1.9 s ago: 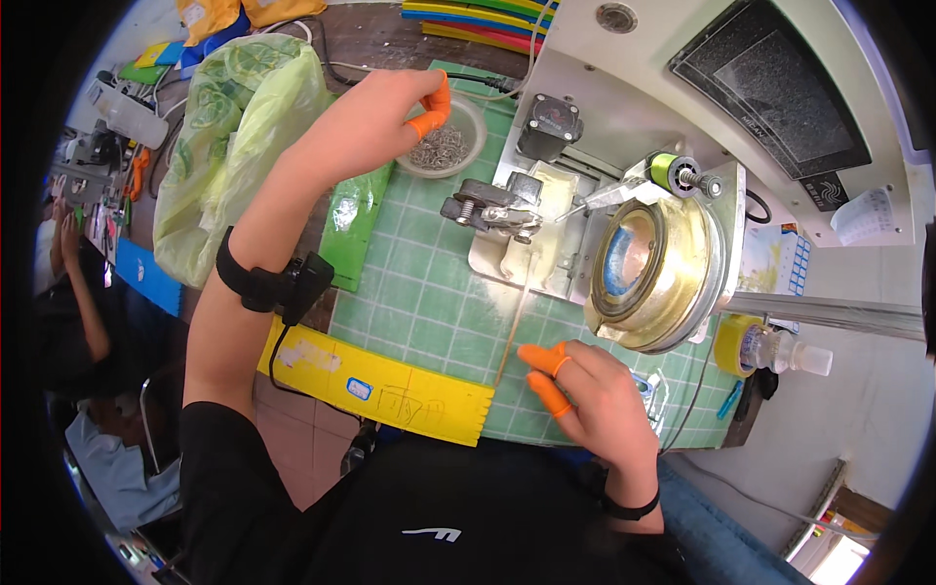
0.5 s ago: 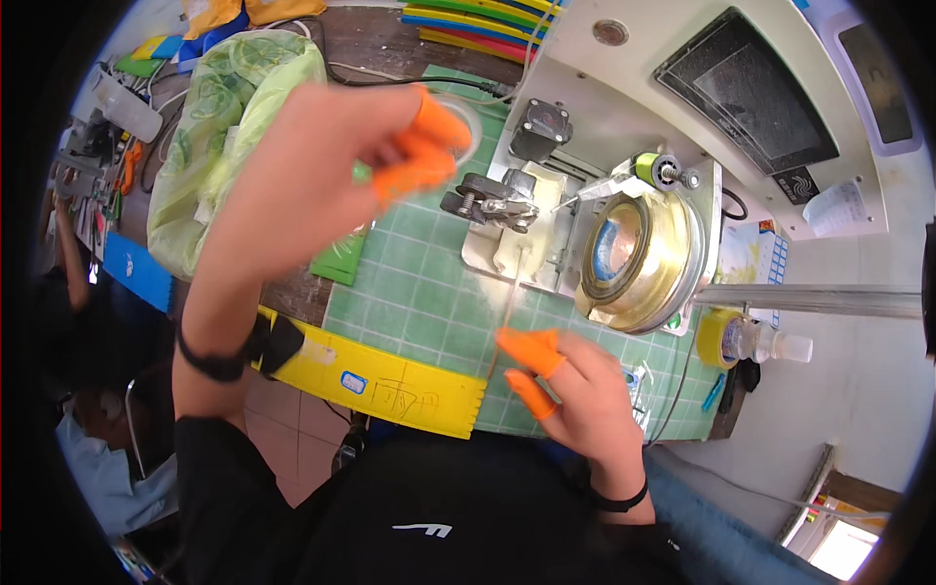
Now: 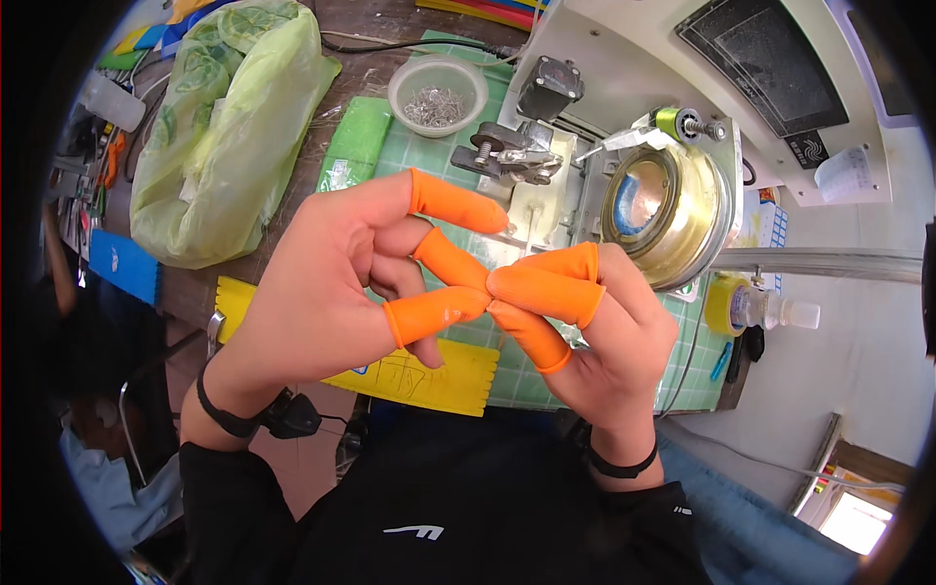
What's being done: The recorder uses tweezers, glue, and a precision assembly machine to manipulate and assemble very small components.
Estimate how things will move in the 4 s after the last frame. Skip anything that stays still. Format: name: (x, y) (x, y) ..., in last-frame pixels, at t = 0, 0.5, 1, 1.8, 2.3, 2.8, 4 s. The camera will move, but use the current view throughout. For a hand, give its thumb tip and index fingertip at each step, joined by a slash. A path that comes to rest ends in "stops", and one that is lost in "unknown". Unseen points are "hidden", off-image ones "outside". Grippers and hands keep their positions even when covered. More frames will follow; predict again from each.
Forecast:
tiny metal component: (487, 298) (528, 280) (543, 228) (559, 170) (552, 161) hidden hidden
left hand: (467, 308)/(483, 231) (481, 298)/(505, 279) (442, 166)/(456, 148) (499, 160)/(528, 143) (519, 160)/(548, 127) (478, 200)/(500, 169) (488, 200)/(513, 177)
right hand: (499, 311)/(506, 275) (525, 301)/(543, 292) (541, 234)/(531, 200) (553, 192)/(552, 176) (552, 176)/(562, 173) (551, 178)/(564, 174) (546, 187)/(562, 178)

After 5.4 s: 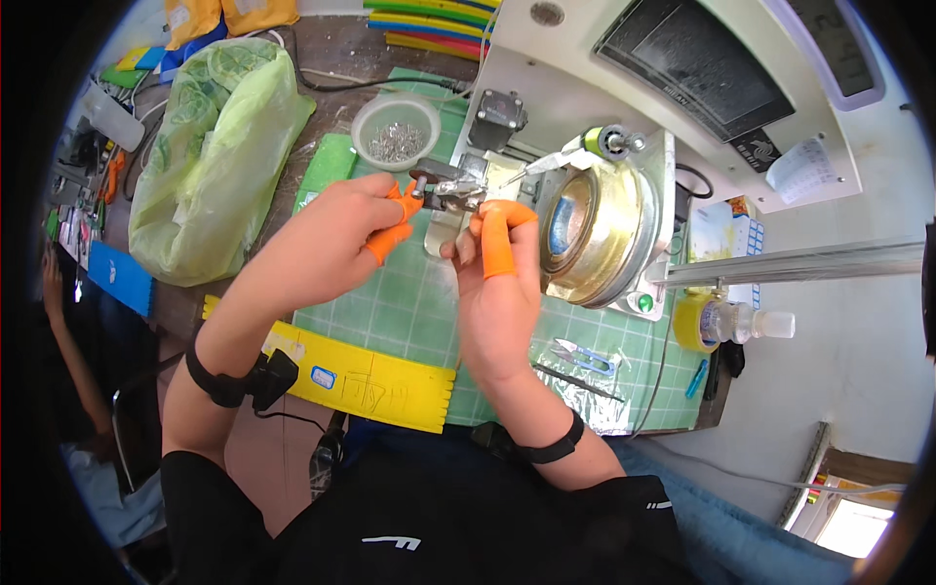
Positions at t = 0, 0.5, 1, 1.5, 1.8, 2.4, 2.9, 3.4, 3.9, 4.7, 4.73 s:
left hand: (390, 235)/(386, 229) (392, 246)/(397, 220) (398, 401)/(449, 363) (525, 422)/(578, 393) (539, 408)/(589, 378) (600, 568)/(629, 448) (474, 414)/(500, 392) (378, 167)/(416, 127) (565, 134)/(589, 118) (392, 177)/(392, 126) (389, 176)/(394, 130)
right hand: (493, 214)/(483, 210) (546, 389)/(533, 388) (828, 351)/(832, 342) (826, 350)/(825, 344) (832, 396)/(835, 386) (532, 502)/(548, 482) (511, 443)/(537, 400) (625, 236)/(631, 221) (604, 237)/(611, 222) (684, 274)/(693, 261) (684, 276)/(694, 263)

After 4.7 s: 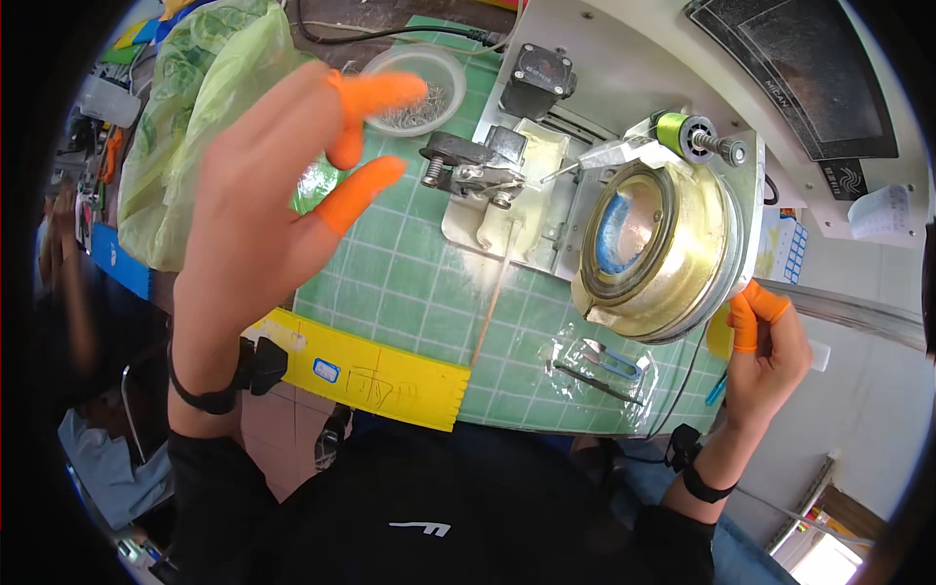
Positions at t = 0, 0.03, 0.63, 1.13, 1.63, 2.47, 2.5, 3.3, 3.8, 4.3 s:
left hand: (388, 168)/(388, 96) (386, 162)/(392, 101) (383, 152)/(403, 125) (393, 160)/(415, 131) (350, 149)/(388, 107) (395, 193)/(422, 135) (426, 201)/(456, 144) (464, 190)/(476, 166) (454, 186)/(479, 153) (465, 212)/(481, 189)
right hand: (733, 295)/(745, 282) (733, 297)/(746, 284) (739, 306)/(751, 294) (751, 312)/(764, 305) (762, 324)/(775, 314) (595, 465)/(617, 406) (505, 467)/(529, 402) (539, 226)/(526, 191) (542, 216)/(529, 181) (536, 210)/(533, 165)

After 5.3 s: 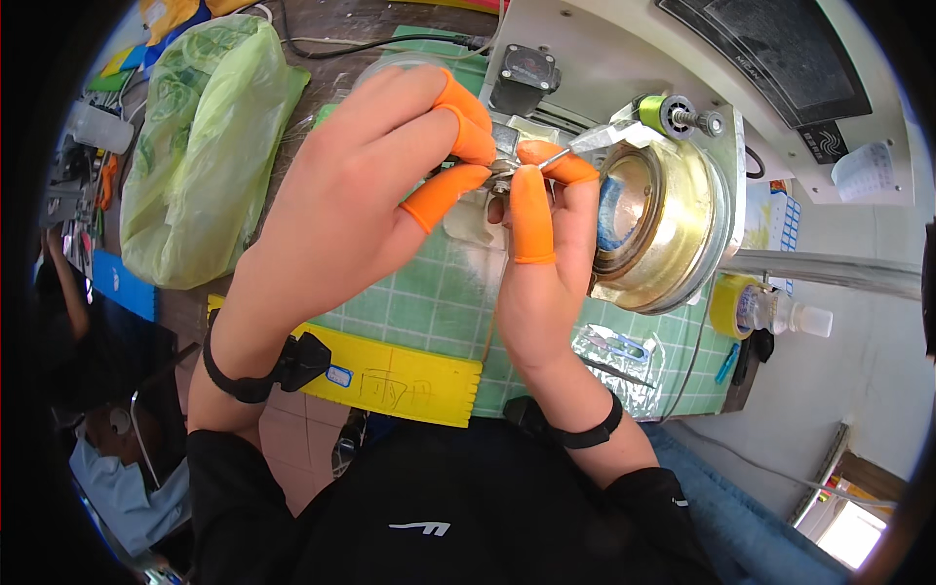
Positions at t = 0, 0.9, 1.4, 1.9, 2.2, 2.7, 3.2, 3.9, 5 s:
wooden cotton swab: (488, 342) (488, 342) (488, 342) (488, 342) (488, 342) (488, 342) (488, 342) hidden (506, 288)
left hand: (456, 176)/(474, 144) (405, 172)/(419, 137) (391, 158)/(420, 124) (417, 186)/(427, 165) (388, 135)/(415, 99) (561, 98)/(609, 92) (529, 145)/(557, 136) (439, 376)/(426, 362) (479, 388)/(482, 384)
right hand: (525, 181)/(528, 148) (526, 187)/(524, 172) (541, 186)/(536, 171) (538, 184)/(533, 167) (540, 178)/(530, 163) (555, 170)/(538, 161) (564, 149)/(550, 135) (511, 201)/(513, 185) (509, 353)/(491, 323)

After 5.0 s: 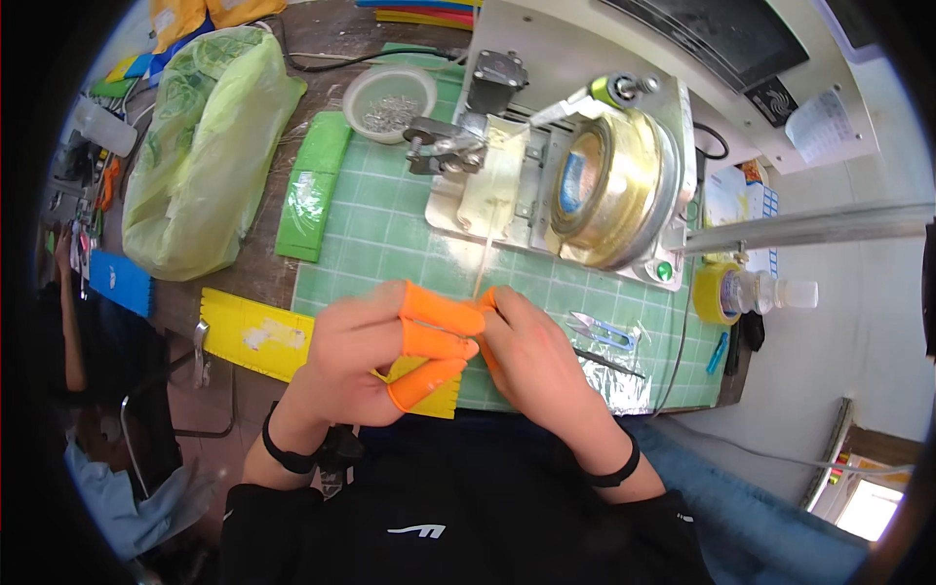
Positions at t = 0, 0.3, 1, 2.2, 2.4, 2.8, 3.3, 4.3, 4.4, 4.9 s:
wooden cotton swab: (483, 268) (486, 228) (531, 235) (472, 279) stops
left hand: (459, 363)/(461, 354) (444, 323)/(450, 313) (445, 327)/(446, 311) (420, 315)/(427, 309) (323, 194)/(359, 186) (379, 110)/(394, 104) (387, 120)/(401, 114) (299, 112)/(321, 94) (277, 119)/(299, 100) (269, 98)/(294, 77)
right hand: (492, 343)/(472, 311) (486, 295)/(490, 252) (545, 371)/(552, 306) (660, 317)/(683, 271) (714, 319)/(705, 290) (713, 325)/(700, 314) (712, 322)/(700, 313) (771, 515)/(736, 501) (770, 574)/(740, 531) outside

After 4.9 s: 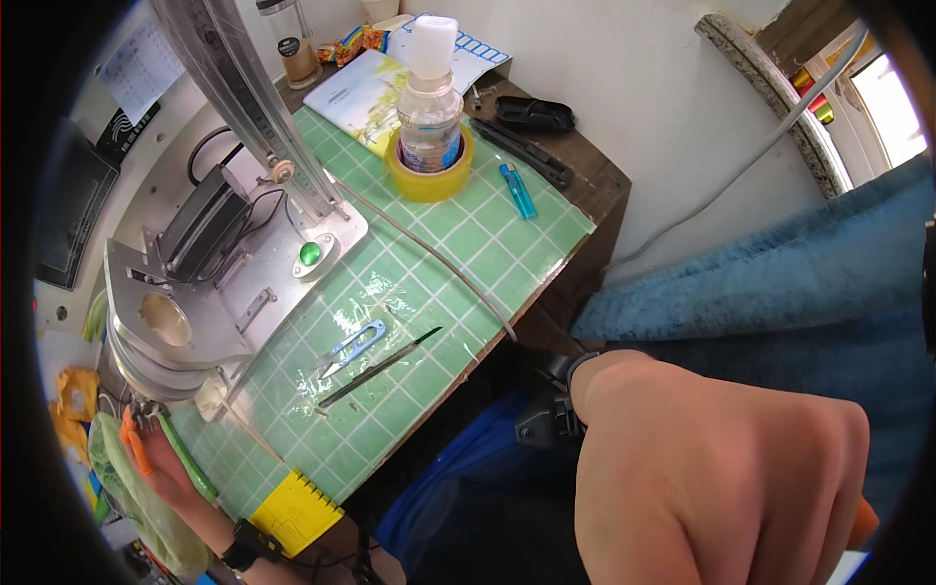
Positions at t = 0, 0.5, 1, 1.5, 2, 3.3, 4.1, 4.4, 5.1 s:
blue thread snips: (352, 348) (352, 348) (352, 348) (352, 348) (352, 348) (352, 348) (366, 344) (374, 329) (369, 381)
left hand: (132, 440)/(126, 419) (132, 442)/(128, 423) (147, 439)/(138, 423) (153, 431)/(142, 413) (155, 427)/(142, 406) (150, 425)/(143, 405) (142, 429)/(142, 401) (141, 435)/(137, 403) (129, 409)/(128, 407)
right hand: (833, 520)/(771, 504) (797, 511)/(776, 483) (902, 217)/(872, 291) (791, 106)/(792, 78) (766, 104)/(761, 83) (717, 52)/(696, 37) (394, 331)/(376, 314) (405, 320)/(385, 304) (402, 369)/(394, 349)

